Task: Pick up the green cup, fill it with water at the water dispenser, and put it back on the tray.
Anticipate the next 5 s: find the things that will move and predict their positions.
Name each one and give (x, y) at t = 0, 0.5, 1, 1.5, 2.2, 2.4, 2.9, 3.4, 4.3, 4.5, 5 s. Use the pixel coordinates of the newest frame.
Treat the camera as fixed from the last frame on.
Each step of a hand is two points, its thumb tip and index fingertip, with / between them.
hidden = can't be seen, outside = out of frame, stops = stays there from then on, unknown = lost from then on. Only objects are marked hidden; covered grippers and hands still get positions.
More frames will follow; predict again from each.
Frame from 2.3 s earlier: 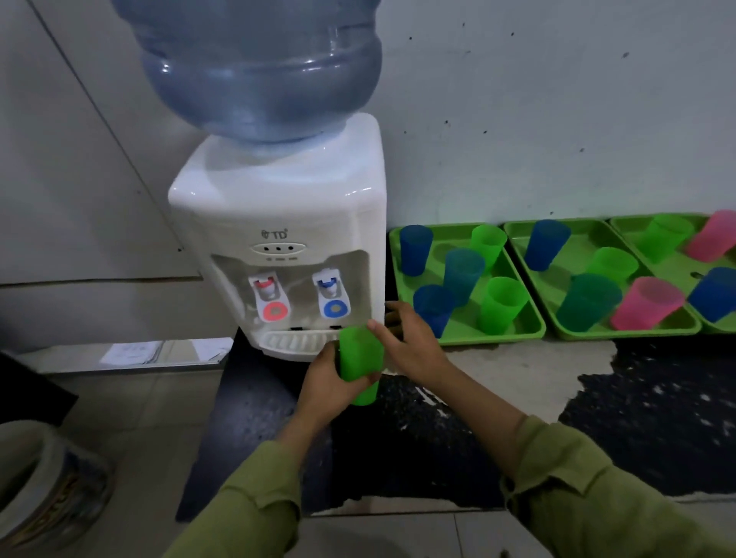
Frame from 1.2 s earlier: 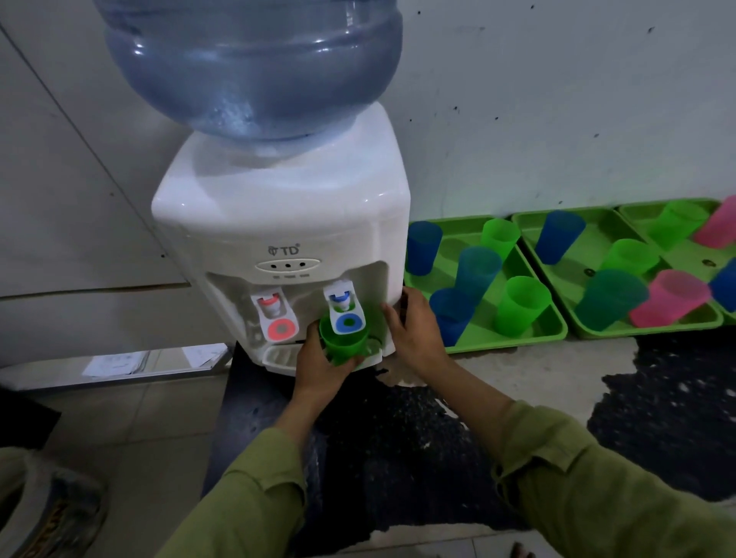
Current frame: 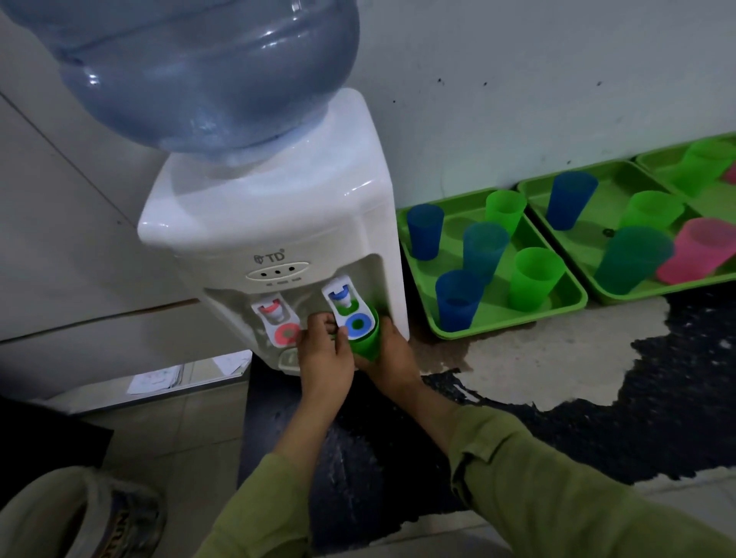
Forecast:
blue and white tap lever: (355, 319) (337, 310) (337, 307) (337, 307) (337, 307) (337, 307) (337, 307) (337, 307) (337, 310) (338, 310) (341, 318)
left hand: (340, 326)/(334, 322) (312, 320)/(312, 308) (304, 285)/(270, 255) (294, 245)/(265, 208) (295, 245)/(265, 209) (294, 245)/(264, 208) (294, 245)/(267, 209) (290, 251)/(263, 209) (309, 304)/(307, 332) (315, 306)/(318, 335) (325, 312)/(325, 338)

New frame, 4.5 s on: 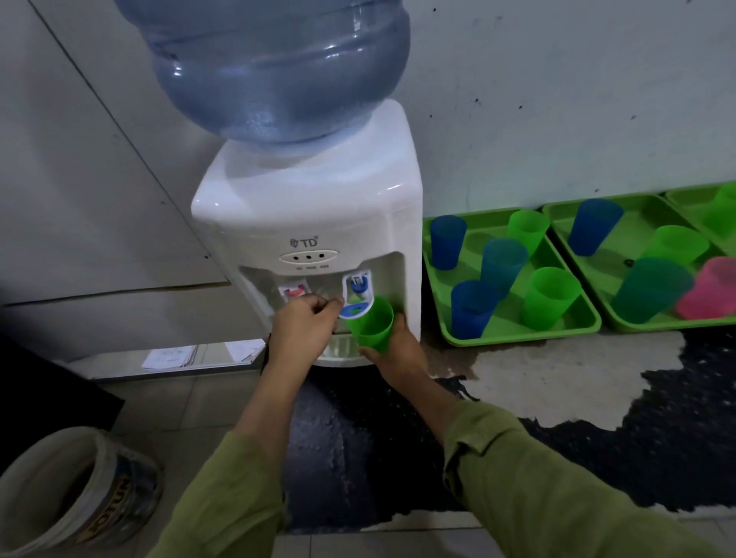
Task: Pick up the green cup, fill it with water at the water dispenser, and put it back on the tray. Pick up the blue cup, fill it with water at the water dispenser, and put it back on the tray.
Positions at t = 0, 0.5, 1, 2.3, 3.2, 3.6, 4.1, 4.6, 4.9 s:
green plastic cup: (373, 324) (375, 328) (375, 337) (571, 291) (709, 172) (672, 207) (668, 211) stops
blue plastic cup: (595, 225) (595, 225) (595, 225) (595, 225) (595, 225) (595, 225) (595, 225) (594, 222) (603, 205)
left hand: (337, 295)/(336, 322) (345, 302)/(342, 326) (354, 306)/(351, 318) (505, 341)/(505, 340) (648, 217)/(633, 214) (613, 228)/(597, 221) (614, 230)/(589, 216) (616, 225)/(577, 206) (629, 207)/(587, 190)
right hand: (360, 349)/(389, 316) (360, 348)/(388, 318) (357, 356)/(383, 330) (547, 320)/(583, 285) (694, 193)/(720, 172) (664, 226)/(677, 207) (665, 229)/(676, 213) (675, 229)/(694, 212) (690, 207)/(708, 191)

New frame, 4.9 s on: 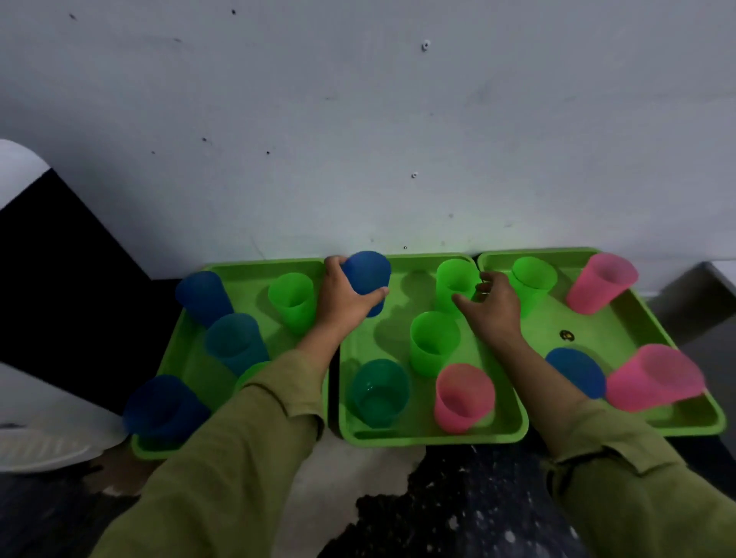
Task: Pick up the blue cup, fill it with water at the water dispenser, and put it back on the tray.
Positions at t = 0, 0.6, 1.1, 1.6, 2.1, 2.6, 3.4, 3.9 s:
blue plastic cup: (368, 280) (199, 341) outside outside outside outside outside outside
left hand: (387, 288)/(348, 261) (211, 354)/(171, 301) outside outside outside outside outside outside
right hand: (453, 293)/(481, 274) (204, 379)/(220, 321) outside/(4, 433) outside outside outside outside outside

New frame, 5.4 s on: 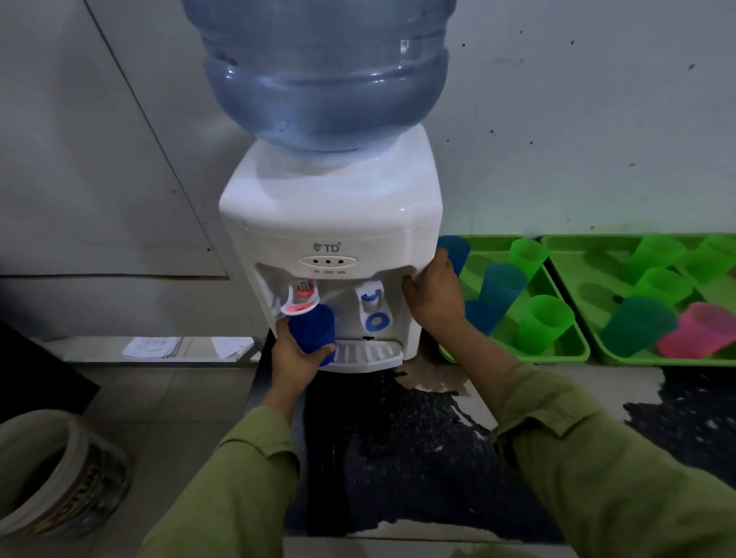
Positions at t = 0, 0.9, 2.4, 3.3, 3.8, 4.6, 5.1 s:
blue plastic cup: (313, 333) (315, 331) (315, 335) (364, 402) (517, 337) (608, 225) (587, 248)
red and white tap lever: (300, 303) (300, 303) (312, 316) stops
left hand: (332, 348)/(298, 319) (333, 348)/(298, 316) (325, 347)/(298, 323) (398, 420)/(355, 394) (570, 357)/(519, 318) (645, 230)/(604, 198) (619, 254)/(585, 228)
right hand: (407, 274)/(430, 259) (404, 289)/(424, 269) (320, 319)/(332, 323) (453, 395)/(452, 387) (585, 339)/(583, 330) (682, 230)/(686, 218) (651, 244)/(668, 221)

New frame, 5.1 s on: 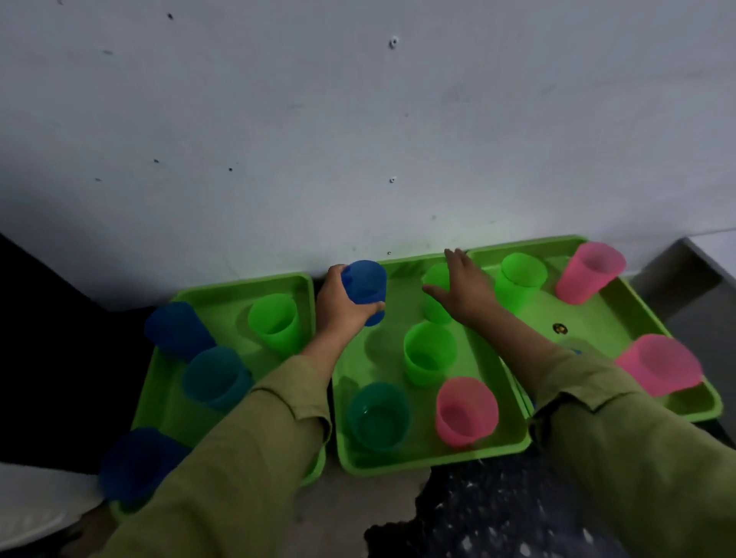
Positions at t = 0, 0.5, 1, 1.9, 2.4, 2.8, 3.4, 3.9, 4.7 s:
blue plastic cup: (565, 375) (565, 375) (565, 375) (549, 361) (384, 346) (168, 441) outside outside outside
left hand: (385, 304)/(350, 269) (388, 309)/(354, 275) (390, 298)/(346, 273) (462, 354)/(436, 317) (389, 394)/(367, 323) (178, 490)/(139, 433) outside outside outside
right hand: (425, 285)/(450, 247) (429, 282)/(447, 259) (473, 284)/(482, 263) (539, 361)/(557, 319) (347, 333)/(379, 280) (82, 484)/(165, 361) outside outside outside

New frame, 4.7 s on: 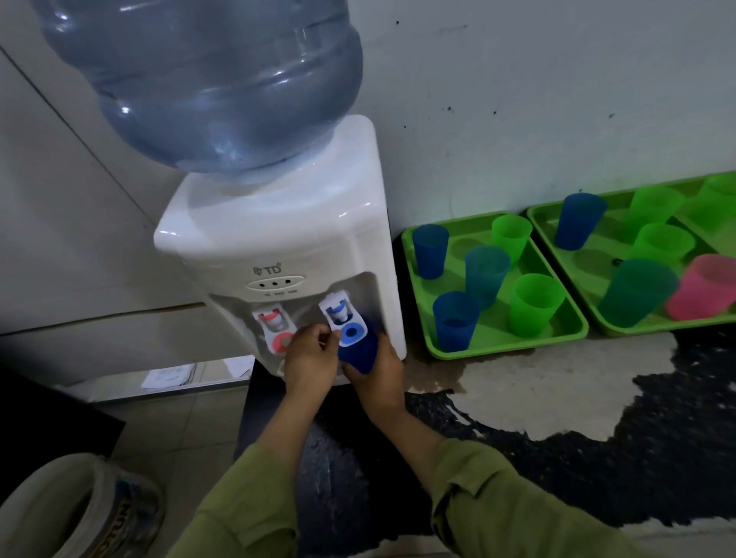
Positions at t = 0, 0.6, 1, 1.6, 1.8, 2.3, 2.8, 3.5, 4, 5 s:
blue and white tap lever: (350, 327) (333, 325) (331, 322) (331, 322) (331, 322) (331, 322) (331, 322) (331, 322) (331, 322) (337, 329)
left hand: (334, 328)/(335, 342) (306, 324)/(317, 343) (300, 276)/(289, 288) (293, 214)/(286, 193) (295, 214)/(287, 194) (294, 213)/(284, 194) (294, 212)/(284, 194) (297, 215)/(285, 195) (296, 239)/(280, 214) (319, 325)/(324, 348)

